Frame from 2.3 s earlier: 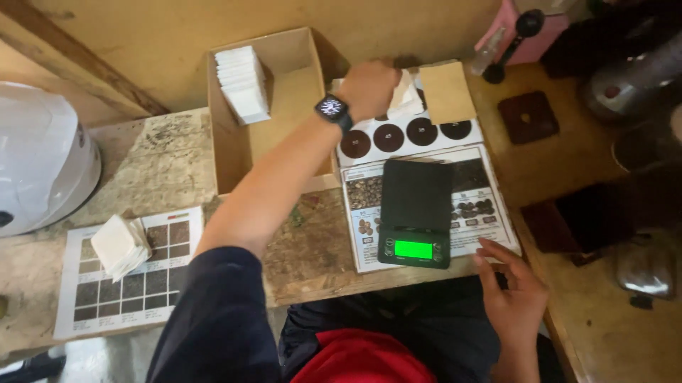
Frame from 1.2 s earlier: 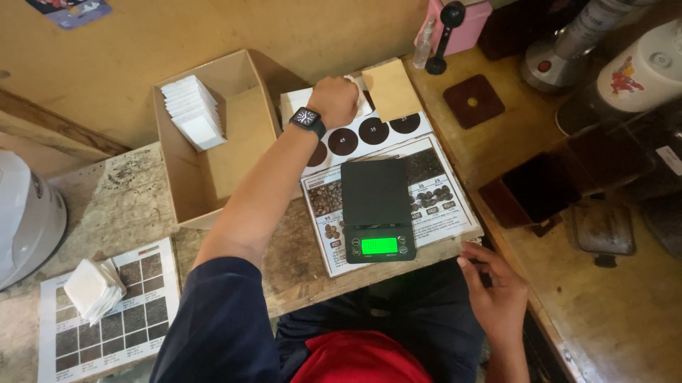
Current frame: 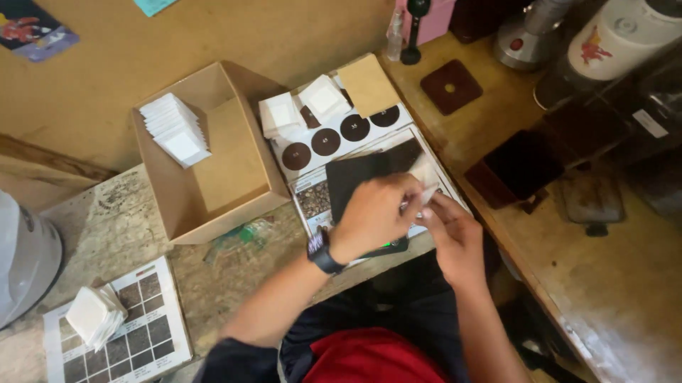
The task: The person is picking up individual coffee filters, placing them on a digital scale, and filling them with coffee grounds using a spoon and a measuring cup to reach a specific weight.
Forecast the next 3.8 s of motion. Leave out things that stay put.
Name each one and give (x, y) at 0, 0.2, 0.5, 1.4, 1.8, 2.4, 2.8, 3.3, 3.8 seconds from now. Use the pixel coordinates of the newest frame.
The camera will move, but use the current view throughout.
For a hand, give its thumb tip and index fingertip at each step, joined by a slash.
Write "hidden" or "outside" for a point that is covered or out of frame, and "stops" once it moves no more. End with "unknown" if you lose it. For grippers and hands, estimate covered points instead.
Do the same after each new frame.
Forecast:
white paper drip coffee filter bag: (424, 198) (420, 200) (439, 209) (446, 228) (478, 218) (493, 215) (494, 221) stops
left hand: (420, 199)/(416, 201) (428, 217)/(428, 217) (427, 220)/(424, 221) (445, 232)/(457, 206) (470, 219)/(481, 202) (474, 212)/(485, 198) (483, 207)/(487, 205) (485, 204)/(485, 204) (475, 205)/(486, 207)
right hand: (423, 209)/(424, 192) (438, 213)/(432, 211) (454, 222)/(453, 225) (464, 229)/(467, 236) (561, 180)/(568, 186) (551, 182)/(557, 179) (518, 194)/(524, 194) (511, 203)/(513, 202) (548, 198)/(549, 194)

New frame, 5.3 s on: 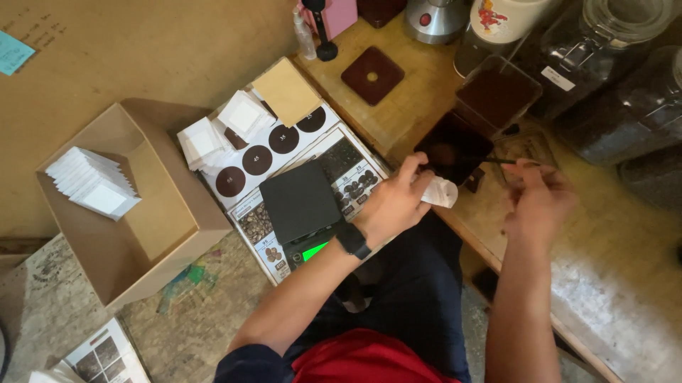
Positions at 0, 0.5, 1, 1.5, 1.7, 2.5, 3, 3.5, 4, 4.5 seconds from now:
white paper drip coffee filter bag: (439, 193) (424, 161) (446, 153) (453, 146) (451, 145) (452, 139) (447, 132) (460, 143) (461, 144) (453, 151)
long black spoon: (474, 159) (498, 152) (511, 151) (508, 149) (510, 147) (538, 147) (534, 152) (545, 159) (519, 170) (521, 172)
dark brown square canister: (451, 151) (469, 151) stops
left hand: (422, 195)/(429, 176) (413, 176)/(412, 135) (434, 166)/(427, 148) (444, 164)/(439, 130) (439, 162)/(436, 130) (448, 149)/(442, 118) (462, 148)/(437, 116) (474, 158)/(446, 126) (470, 153)/(449, 130) (460, 163)/(450, 133)
right hand: (521, 165)/(522, 172) (550, 165)/(558, 173) (557, 158)/(560, 165) (532, 152)/(536, 149) (545, 154)/(547, 151) (593, 171)/(596, 173) (583, 171)/(586, 175) (606, 187)/(605, 187) (546, 200)/(554, 200) (563, 196)/(566, 194)

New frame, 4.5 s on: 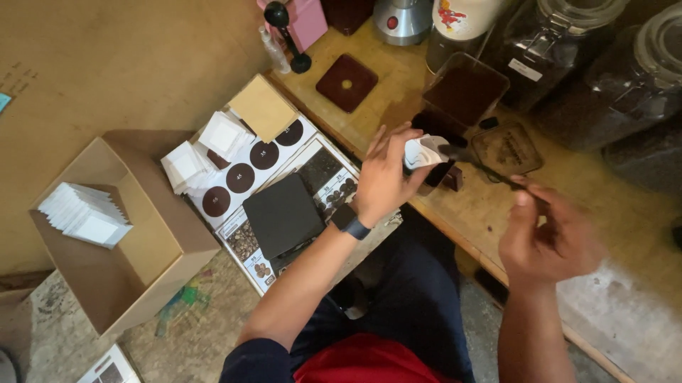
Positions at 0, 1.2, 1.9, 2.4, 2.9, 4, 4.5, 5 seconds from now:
white paper drip coffee filter bag: (424, 152) (418, 196) (424, 209) (430, 213) stops
long black spoon: (485, 169) (449, 164) hidden hidden hidden hidden hidden hidden
dark brown square canister: (438, 144) (423, 148) (425, 160) (433, 163) (436, 164) stops
left hand: (433, 163)/(418, 135) (417, 201)/(412, 186) (417, 205)/(413, 200) (420, 206)/(422, 198) (420, 206)/(424, 198) (422, 206)/(423, 199) (413, 204)/(420, 206) (419, 204)/(429, 195)
right hand: (527, 190)/(531, 188) (458, 156)/(459, 153) (454, 164)/(456, 164) (466, 159)/(469, 160) (469, 169)/(470, 171) (461, 188)/(454, 187) (472, 185)/(475, 179) (461, 163)/(463, 167)

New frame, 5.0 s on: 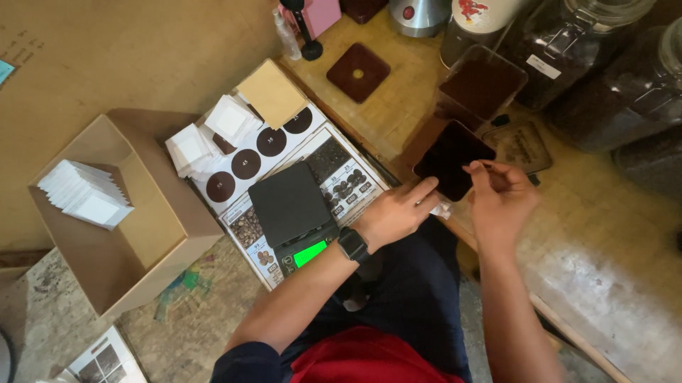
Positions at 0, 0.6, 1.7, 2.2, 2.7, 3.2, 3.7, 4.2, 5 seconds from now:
white paper drip coffee filter bag: (440, 210) (438, 201) (438, 147) (440, 141) (446, 140) (436, 138) (428, 137) (333, 170) (295, 205)
long black spoon: hidden (489, 161) (513, 145) (512, 141) (506, 140) (507, 146) (525, 149) (477, 159) (470, 169)
dark brown square canister: (451, 160) (445, 147) (453, 150) stops
left hand: (428, 200)/(438, 191) (429, 203)/(437, 187) (430, 163)/(429, 128) (435, 158)/(429, 124) (444, 159)/(438, 123) (441, 153)/(435, 118) (442, 151)/(429, 123) (348, 183)/(333, 158) (299, 224)/(291, 191)
right hand: (475, 160)/(476, 164) (518, 168)/(517, 173) (565, 154)/(563, 157) (561, 149)/(560, 155) (527, 145)/(530, 143) (557, 169)/(560, 166) (577, 171)/(578, 173) (490, 159)/(491, 156) (488, 163)/(493, 156)

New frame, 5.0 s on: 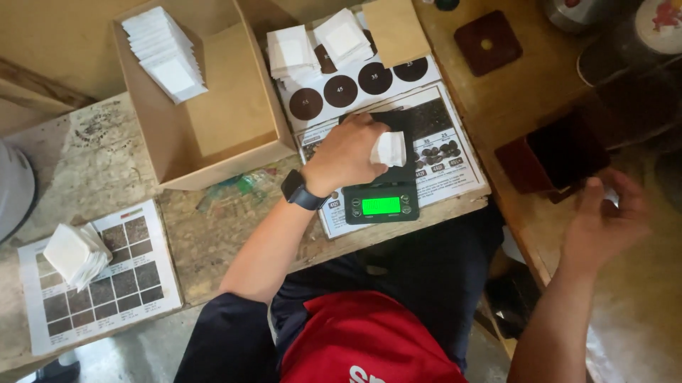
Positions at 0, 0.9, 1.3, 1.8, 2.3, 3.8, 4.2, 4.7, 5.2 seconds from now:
white paper drip coffee filter bag: (389, 149) (382, 147) (381, 148) (381, 148) (381, 148) (493, 151) (526, 157) (538, 159) (547, 166)
long black spoon: (589, 180) (589, 180) (589, 180) (589, 180) (589, 180) hidden (613, 172) (658, 176) (611, 181)
left hand: (385, 169)/(388, 133) (374, 168)/(371, 135) (377, 175)/(373, 124) (379, 174)/(375, 123) (381, 172)/(377, 122) (488, 170)/(493, 129) (518, 176)/(528, 141) (520, 174)/(541, 140) (536, 181)/(550, 146)
right hand: (598, 181)/(609, 177) (599, 195)/(609, 188) (598, 199)/(611, 192) (593, 204)/(606, 198) (589, 208)/(602, 203) (584, 158)/(593, 154) (631, 184)/(628, 176) outside (652, 190)/(651, 186)

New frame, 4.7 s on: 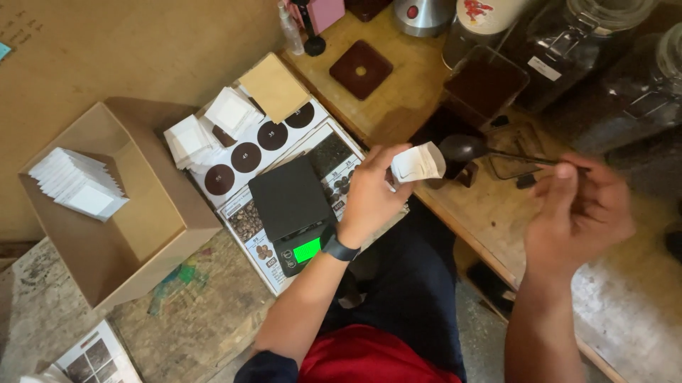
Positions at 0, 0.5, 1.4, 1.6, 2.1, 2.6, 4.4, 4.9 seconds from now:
white paper drip coffee filter bag: (418, 164) (426, 168) (421, 167) (422, 166) (407, 166) (404, 166) (273, 194) (276, 196)
long black spoon: (499, 153) (474, 165) (490, 158) (491, 158) (489, 148) (487, 148) (462, 169) (462, 169)
left hand: (409, 182)/(411, 148) (423, 184)/(419, 151) (420, 185)/(414, 152) (422, 185)/(415, 153) (409, 184)/(400, 154) (406, 187)/(396, 153) (281, 207)/(255, 188) (283, 210)/(260, 189)
right hand: (570, 163)/(567, 159) (505, 164)/(505, 161) (547, 154)/(540, 161) (552, 156)/(548, 160) (534, 155)/(533, 157) (535, 151)/(533, 157) unknown

